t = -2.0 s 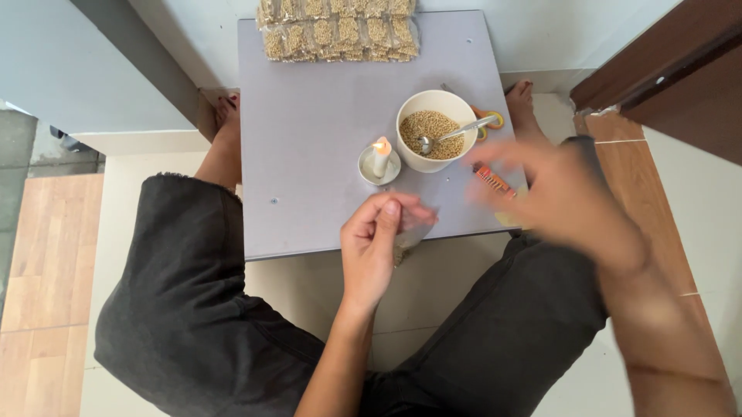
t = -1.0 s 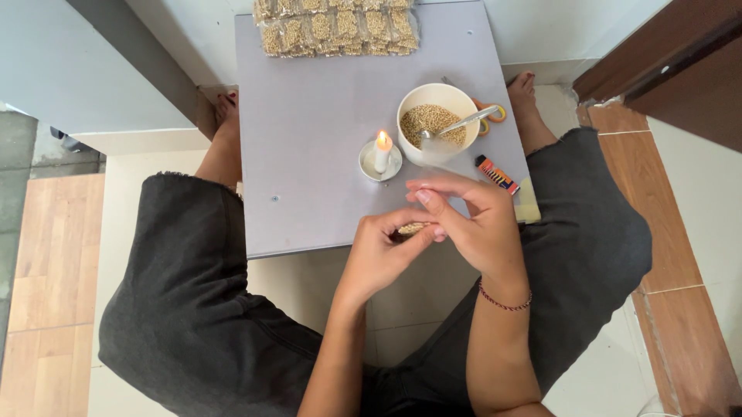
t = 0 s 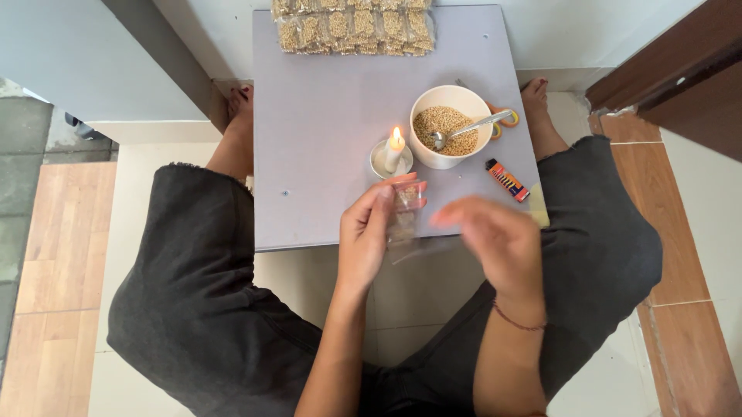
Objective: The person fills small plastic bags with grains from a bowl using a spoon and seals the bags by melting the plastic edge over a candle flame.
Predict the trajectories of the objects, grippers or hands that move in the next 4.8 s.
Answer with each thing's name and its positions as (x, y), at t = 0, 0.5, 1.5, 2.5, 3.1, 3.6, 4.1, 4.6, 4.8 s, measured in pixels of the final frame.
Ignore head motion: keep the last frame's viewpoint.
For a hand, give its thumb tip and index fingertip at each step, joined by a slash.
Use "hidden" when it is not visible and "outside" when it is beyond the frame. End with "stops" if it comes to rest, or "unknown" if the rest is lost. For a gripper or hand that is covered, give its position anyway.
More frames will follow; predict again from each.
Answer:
clear plastic bag strip with grain pockets: (405, 214) (418, 223) (415, 215) (407, 214) (405, 211) (401, 210) (392, 208) stops
left hand: (388, 189)/(412, 178) (407, 194)/(431, 183) (410, 196)/(415, 184) (405, 189)/(405, 184) (400, 186)/(397, 180) (391, 185)/(391, 178) (381, 182)/(381, 174) stops
right hand: (461, 216)/(441, 218) (427, 197)/(430, 189) (434, 193)/(434, 187) (421, 185)/(420, 172) (422, 184)/(419, 173) (419, 179)/(418, 167) (416, 180)/(413, 177) stops

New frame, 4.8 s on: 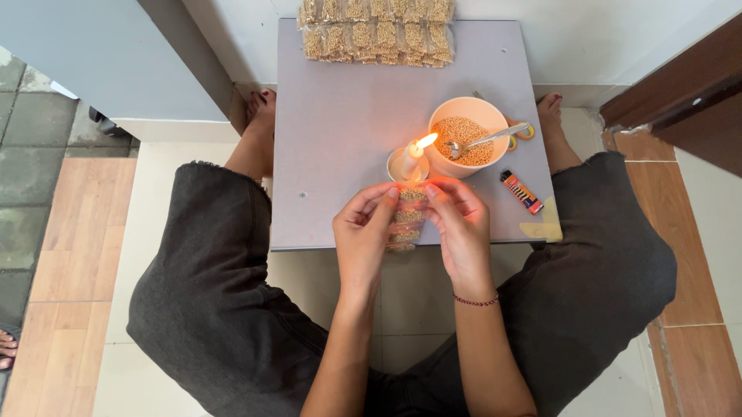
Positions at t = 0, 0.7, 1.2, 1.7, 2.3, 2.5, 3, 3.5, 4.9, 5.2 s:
left hand: (401, 191)/(400, 181) (385, 183)/(385, 175) (383, 181)/(384, 174) (378, 177)/(378, 167) (377, 181)/(375, 173) (380, 183)/(379, 174) (390, 187)/(389, 179) (389, 187)/(386, 180) (383, 185)/(380, 177) (385, 186)/(380, 178)
right hand: (428, 185)/(428, 181) (410, 177)/(412, 170) (414, 177)/(413, 175) (411, 172)/(410, 173) (411, 169)/(409, 172) (411, 169)/(410, 171) (413, 180)/(409, 166) (418, 179)/(417, 167) (418, 177)/(415, 171) (419, 178)/(417, 174)

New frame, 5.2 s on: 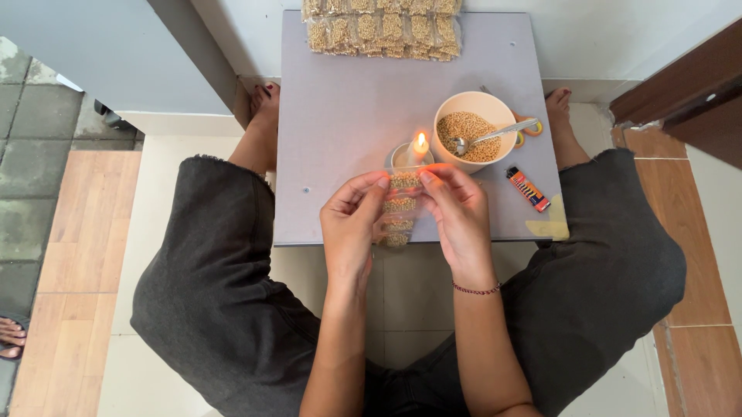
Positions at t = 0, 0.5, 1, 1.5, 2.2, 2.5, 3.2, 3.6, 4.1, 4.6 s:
clear plastic bag strip with grain pockets: (400, 206) (398, 205) (396, 201) (399, 199) (401, 198) (404, 197) (413, 196) (418, 196) (423, 197) (427, 198)
left hand: (389, 181)/(385, 173) (387, 178)/(383, 170) (381, 171)/(380, 163) (384, 166)/(383, 159) (388, 164)/(387, 157) (391, 164)/(390, 156) (402, 161)/(400, 155) (407, 160)/(404, 153) (414, 159)/(411, 153) (422, 157)/(418, 154)
right hand: (425, 174)/(422, 169) (419, 170)/(416, 168) (413, 163)/(410, 164) (413, 158)/(410, 163) (416, 156)/(414, 161) (419, 155)/(417, 160) (431, 155)/(428, 159) (437, 156)/(435, 160) (447, 159)/(444, 162) (452, 159)/(449, 161)

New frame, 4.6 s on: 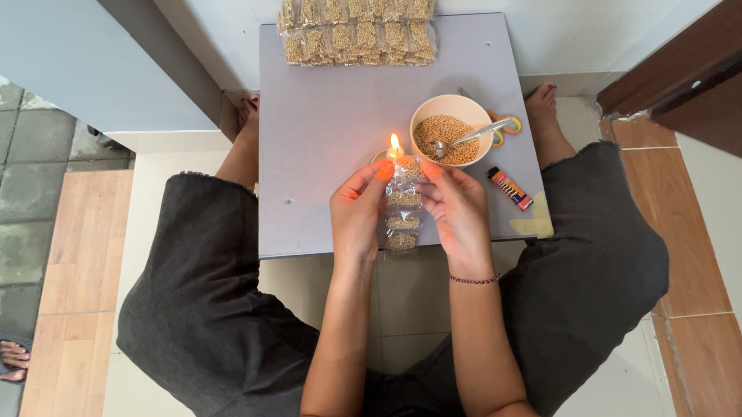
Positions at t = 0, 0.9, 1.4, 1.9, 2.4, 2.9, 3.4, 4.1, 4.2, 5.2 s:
clear plastic bag strip with grain pockets: (403, 204) (414, 208) (410, 218) (410, 219) (411, 219) (408, 220) (406, 218) (401, 218) (401, 218) (395, 215)
left hand: (394, 164)/(392, 161) (402, 179)/(404, 175) (396, 193)/(398, 191) (397, 187)/(400, 182) (402, 191)/(399, 183) (399, 192)/(396, 184) (397, 191)/(395, 185) (393, 191)/(392, 185) (392, 189)/(391, 184) (377, 186)/(377, 180)
right hand: (427, 164)/(425, 166) (438, 176)/(437, 174) (437, 183)/(433, 185) (439, 183)/(433, 190) (442, 180)/(435, 183) (424, 188)/(426, 179) (426, 187)/(427, 178) (424, 186)/(427, 181) (423, 185)/(424, 180) (413, 178)/(414, 176)

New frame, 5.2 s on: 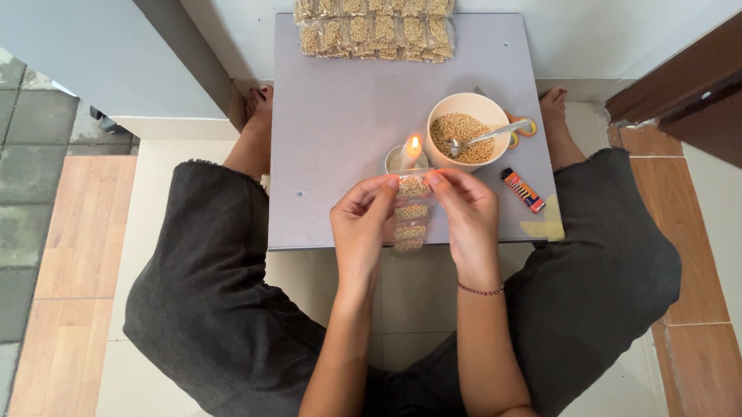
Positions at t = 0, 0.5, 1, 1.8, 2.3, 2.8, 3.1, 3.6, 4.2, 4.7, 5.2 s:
clear plastic bag strip with grain pockets: (412, 212) (398, 206) (398, 205) (405, 204) (410, 203) (417, 203) (421, 203) (428, 204) (428, 203) (420, 208) (431, 214)
left hand: (396, 182)/(396, 175) (377, 172)/(376, 166) (377, 170)/(377, 165) (389, 165)/(389, 160) (396, 166)/(395, 160) (405, 163)/(405, 162) (411, 162)/(412, 159) (420, 163)/(418, 159) (417, 162)/(416, 159) (404, 174)/(403, 170) (413, 209)/(419, 168)
right hand: (432, 176)/(431, 173) (409, 161)/(409, 163) (408, 160)/(408, 165) (419, 158)/(419, 161) (427, 156)/(428, 160) (438, 157)/(436, 159) (444, 159)/(443, 160) (453, 160)/(450, 162) (452, 159)/(449, 160) (440, 167)/(437, 166) (464, 175)/(457, 177)

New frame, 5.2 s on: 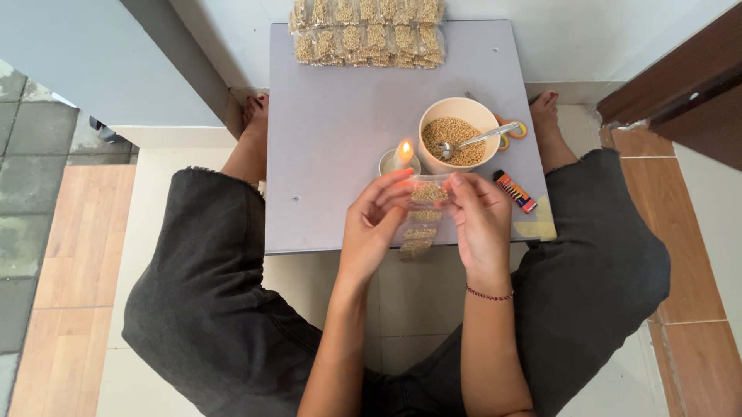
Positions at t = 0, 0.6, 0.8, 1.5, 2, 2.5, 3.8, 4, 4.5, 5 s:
clear plastic bag strip with grain pockets: (424, 215) (417, 217) (404, 216) (432, 215) (443, 225) (447, 224) (428, 230) stops
metal spoon: (478, 138) (478, 138) (478, 138) (478, 138) (478, 138) (478, 138) (489, 125) (497, 112) (493, 135) (510, 117)
left hand: (406, 210)/(411, 171) (410, 195)/(409, 181) (393, 190)/(395, 184) (431, 205)/(431, 199) (432, 218)/(435, 212) (455, 224)/(454, 215) (442, 216)/(432, 198) (440, 215)/(430, 197) (439, 213)/(429, 196) (444, 211)/(432, 194)
right hand: (456, 177)/(449, 179) (460, 178)/(449, 174) (419, 227)/(431, 170) (493, 163)/(489, 158) (503, 144)/(496, 144) (458, 212)/(458, 196) (510, 110)/(504, 102) (513, 102)/(508, 101) (508, 113)/(500, 115) (536, 94)/(530, 101)

